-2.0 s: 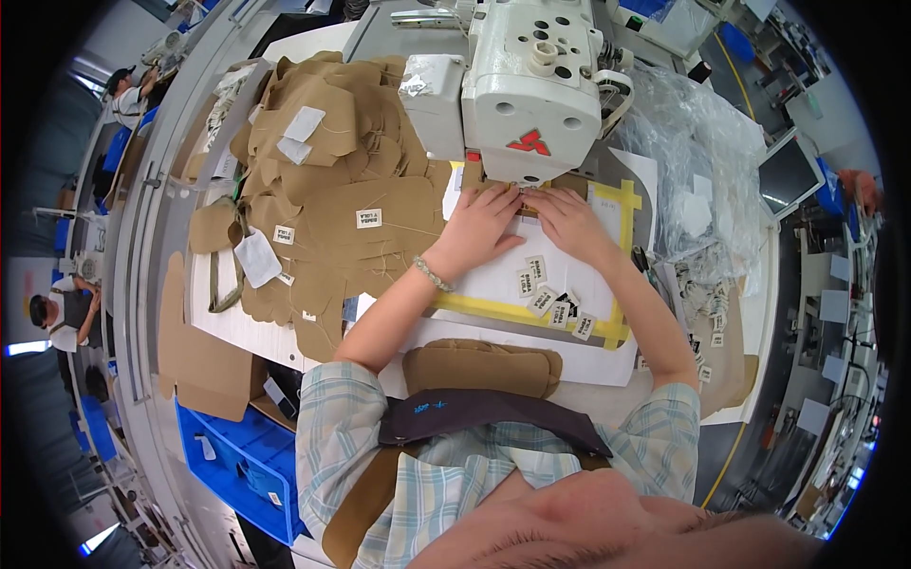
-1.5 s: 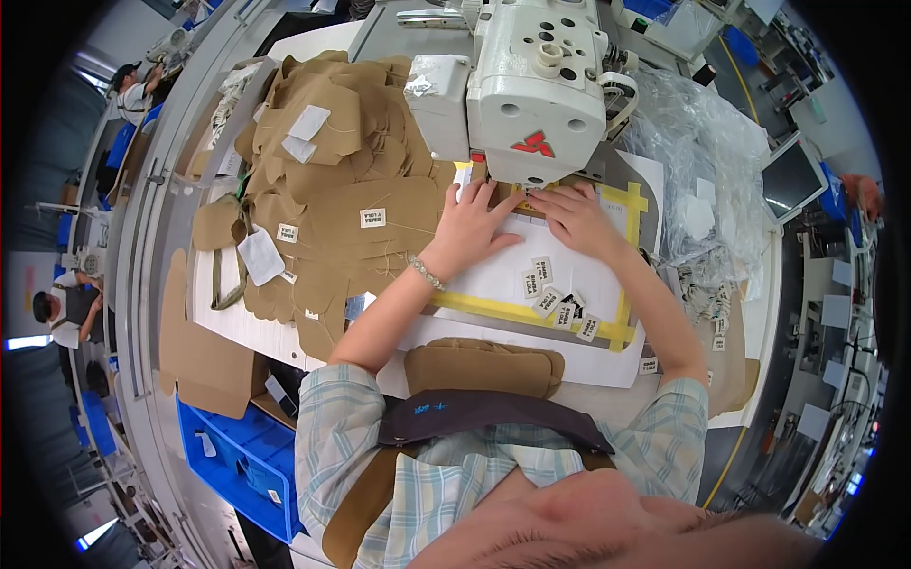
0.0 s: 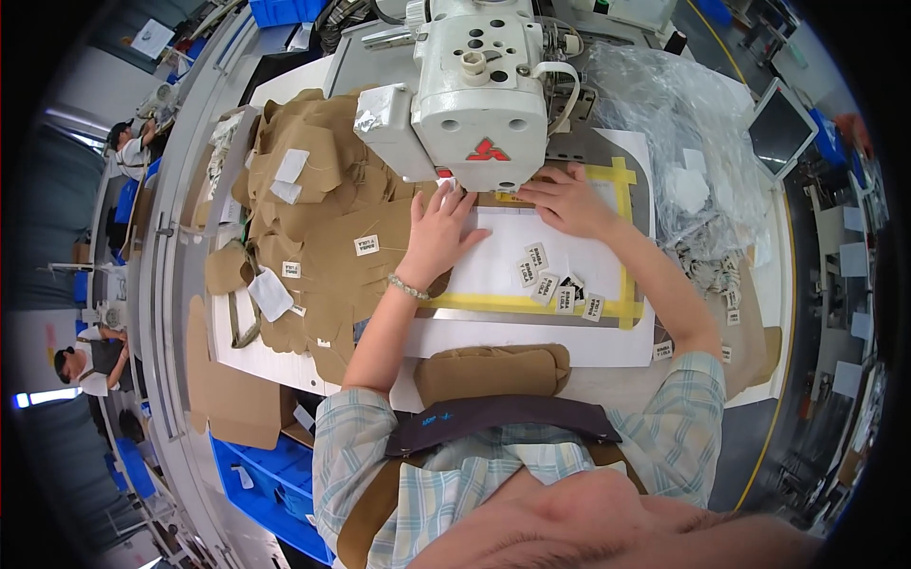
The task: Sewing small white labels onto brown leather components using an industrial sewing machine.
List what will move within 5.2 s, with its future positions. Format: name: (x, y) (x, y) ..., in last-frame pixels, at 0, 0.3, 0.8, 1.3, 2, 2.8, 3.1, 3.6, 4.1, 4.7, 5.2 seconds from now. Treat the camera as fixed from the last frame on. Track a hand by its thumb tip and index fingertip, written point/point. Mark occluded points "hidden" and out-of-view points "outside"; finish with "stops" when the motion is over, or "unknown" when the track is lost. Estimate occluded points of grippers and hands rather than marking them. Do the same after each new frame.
left hand: (486, 233)/(469, 193) (483, 234)/(468, 193) (488, 237)/(486, 197) (491, 232)/(499, 202) (490, 232)/(499, 204) (492, 231)/(498, 201) (490, 230)/(496, 202) (487, 219)/(492, 193) (481, 225)/(483, 194) (467, 208)/(456, 190) (473, 197)/(463, 190)
right hand: (540, 209)/(518, 192) (540, 211)/(520, 194) (548, 220)/(534, 210) (534, 236)/(522, 220) (530, 237)/(523, 218) (524, 244)/(522, 225) (524, 243)/(523, 228) (539, 231)/(545, 225) (548, 219)/(552, 215) (564, 209)/(563, 203) (566, 212)/(569, 209)

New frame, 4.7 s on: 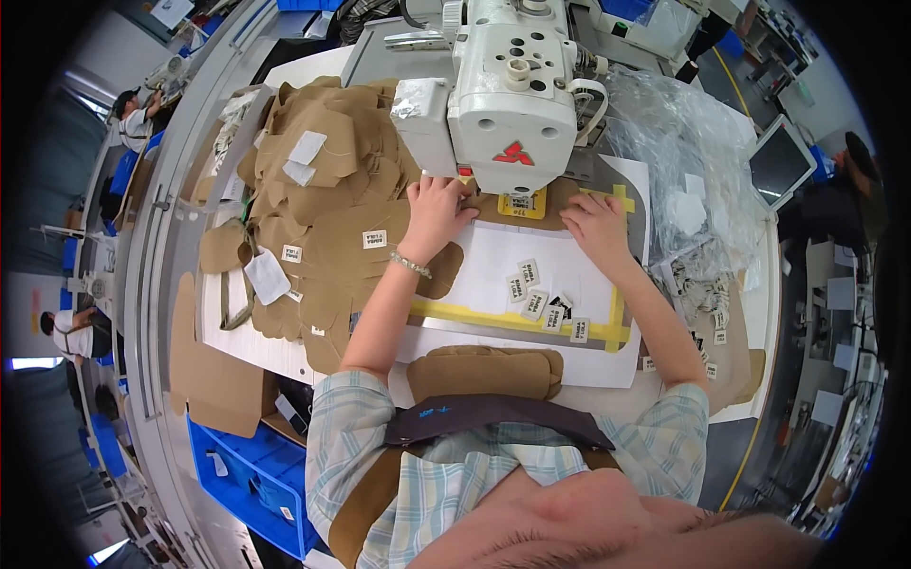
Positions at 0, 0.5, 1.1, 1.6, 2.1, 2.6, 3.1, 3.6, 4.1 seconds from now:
brown leather piece with white label: (522, 202) (523, 201) (516, 244) (421, 234) (406, 237) (388, 241) stops
black thread snips: (640, 269) (640, 269) (640, 269) (647, 281) (488, 235) (493, 218) (638, 254) (638, 264) (641, 251)
thin white backing sheet: hidden hidden hidden hidden hidden hidden hidden (567, 280) (562, 259)
left hand: (473, 210)/(464, 191) (481, 200)/(472, 192) (470, 260)/(487, 247) (386, 262)/(392, 238) (365, 265)/(368, 240) (356, 258)/(352, 228) (489, 296)/(497, 277) (561, 290)/(563, 278) (557, 261)/(562, 240)
right hand: (567, 220)/(567, 214) (570, 223)/(572, 221) (570, 271)/(572, 265) (644, 291)/(654, 280) (505, 248)/(493, 216) (500, 232)/(499, 210) (631, 261)/(640, 240) (623, 272)/(633, 253) (586, 262)/(584, 257)

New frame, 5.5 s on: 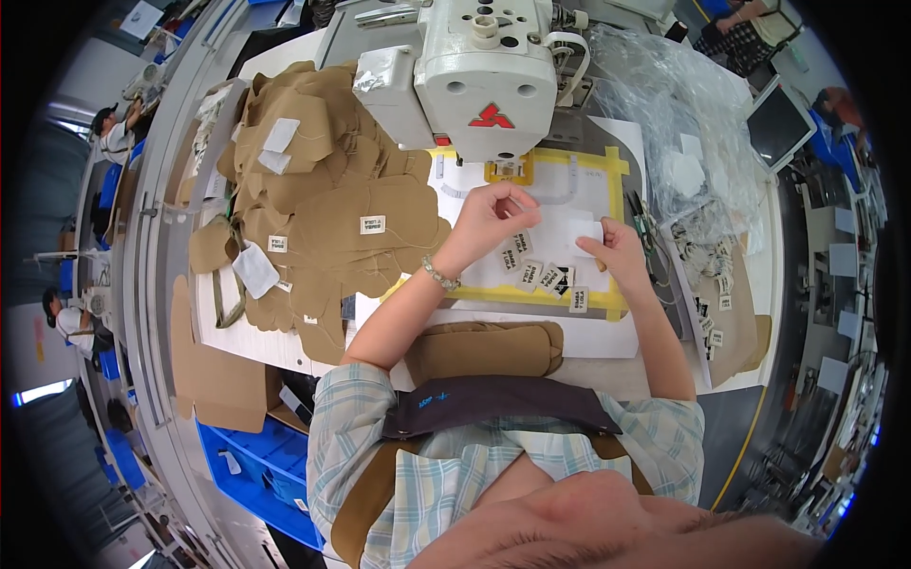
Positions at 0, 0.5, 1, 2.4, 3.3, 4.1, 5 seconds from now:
thin white backing sheet: (555, 223) (549, 232) (511, 210) (508, 178) (509, 177) (510, 179) (509, 168)
small bunch of white backing sheets: (584, 236) (571, 243) (640, 209) hidden hidden hidden hidden
left hand: (539, 221)/(534, 211) (544, 220)/(540, 218) (496, 228)/(494, 221) (496, 228)/(507, 186) (497, 228)/(506, 188) (496, 226)/(509, 191) (495, 350)/(512, 330)
right hand: (574, 241)/(589, 245) (561, 248)/(572, 245) (622, 213)/(642, 215) (525, 234)/(520, 190) (531, 230)/(532, 192) (532, 228)/(527, 192) (541, 348)/(539, 325)

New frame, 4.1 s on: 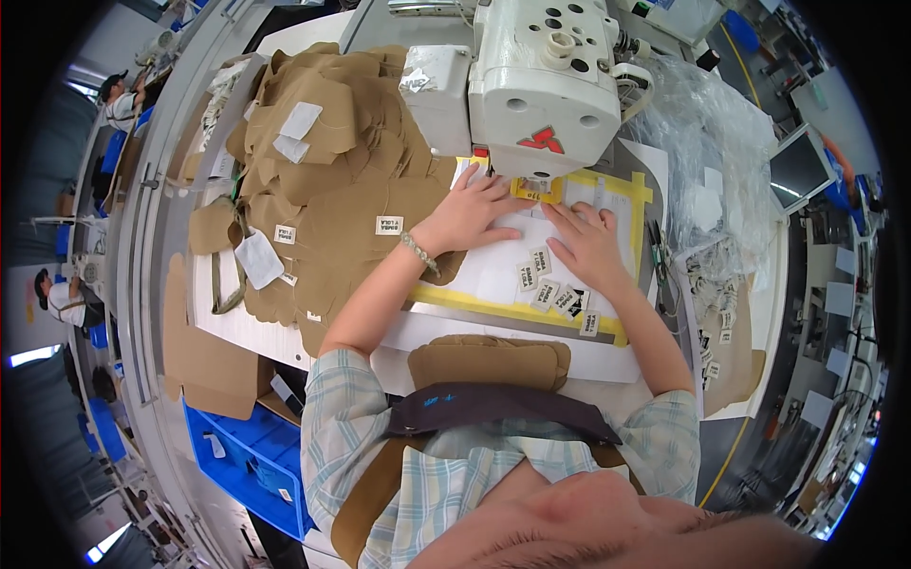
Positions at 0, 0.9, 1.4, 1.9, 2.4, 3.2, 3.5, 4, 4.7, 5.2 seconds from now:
plain brown leather piece: (485, 364) (485, 364) (485, 364) (485, 364) (485, 364) (500, 373) (485, 368) (492, 362) (531, 235) (531, 223)
left hand: (514, 236)/(531, 202) (501, 361)/(521, 343) (497, 357)/(519, 352) (492, 360)/(516, 359) (492, 364)/(512, 364) (477, 372)/(497, 338) (435, 385)/(455, 354) (446, 379)/(463, 365) (475, 241)/(488, 224) (476, 225)/(490, 206)
right hand: (551, 243)/(550, 206) (547, 363)/(548, 341) (542, 365)/(542, 342) (543, 367)/(540, 345) (544, 369)/(539, 350) (530, 383)/(540, 341) (527, 383)/(535, 335) (544, 383)/(525, 367) (591, 244)/(580, 220) (587, 234)/(574, 213)

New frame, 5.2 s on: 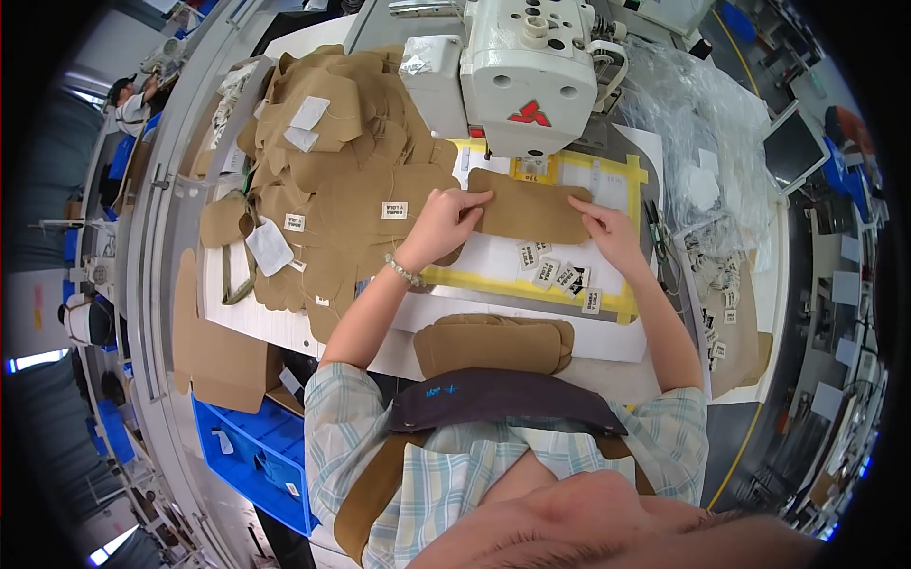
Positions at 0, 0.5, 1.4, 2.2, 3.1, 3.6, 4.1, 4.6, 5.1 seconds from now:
plain brown leather piece: (530, 208) (532, 199) (532, 171) stops
left hand: (476, 211)/(489, 193) (483, 201)/(494, 183) (481, 167)/(481, 156) (482, 170)/(483, 154) (474, 190)/(472, 160) (484, 215)/(483, 176) stops
right hand: (585, 218)/(571, 198) (589, 207)/(578, 188) (585, 171)/(577, 158) (586, 178)/(580, 166) (600, 214)/(588, 198) (589, 218)/(585, 196) stops

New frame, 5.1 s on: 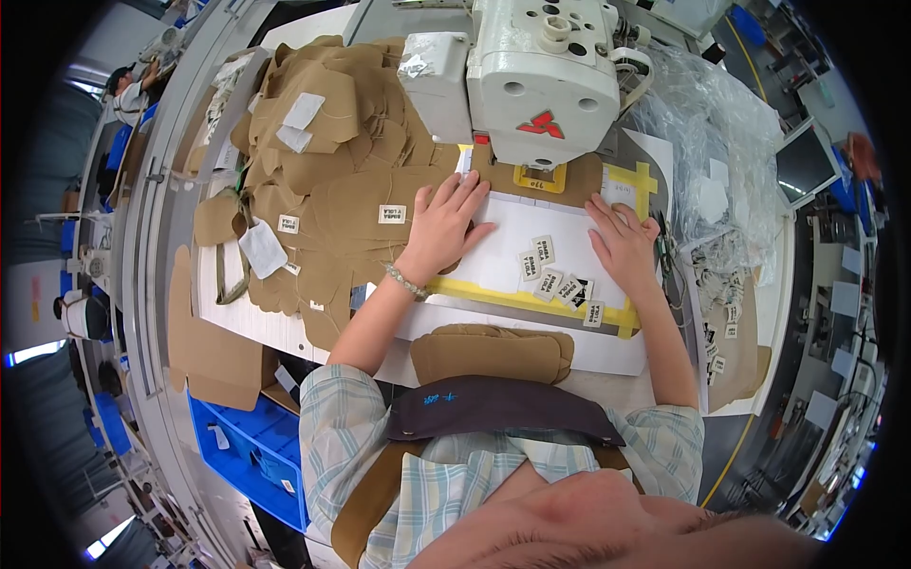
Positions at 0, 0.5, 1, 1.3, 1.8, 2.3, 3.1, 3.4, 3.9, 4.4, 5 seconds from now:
left hand: (491, 225)/(484, 184) (489, 226)/(482, 184) (489, 225)/(482, 184) (466, 208)/(454, 166) (488, 216)/(485, 173) (488, 216)/(485, 174) (488, 214)/(484, 173) (491, 214)/(483, 170) (488, 216)/(485, 174) (485, 216)/(485, 175) (520, 245)/(533, 223)
right hand: (594, 234)/(592, 206) (593, 234)/(591, 207) (593, 235)/(591, 207) (608, 233)/(608, 206) (598, 226)/(597, 201) (591, 227)/(589, 201) (592, 216)/(595, 187) (592, 214)/(594, 186) (595, 227)/(593, 204) (595, 231)/(593, 207) (576, 244)/(575, 223)

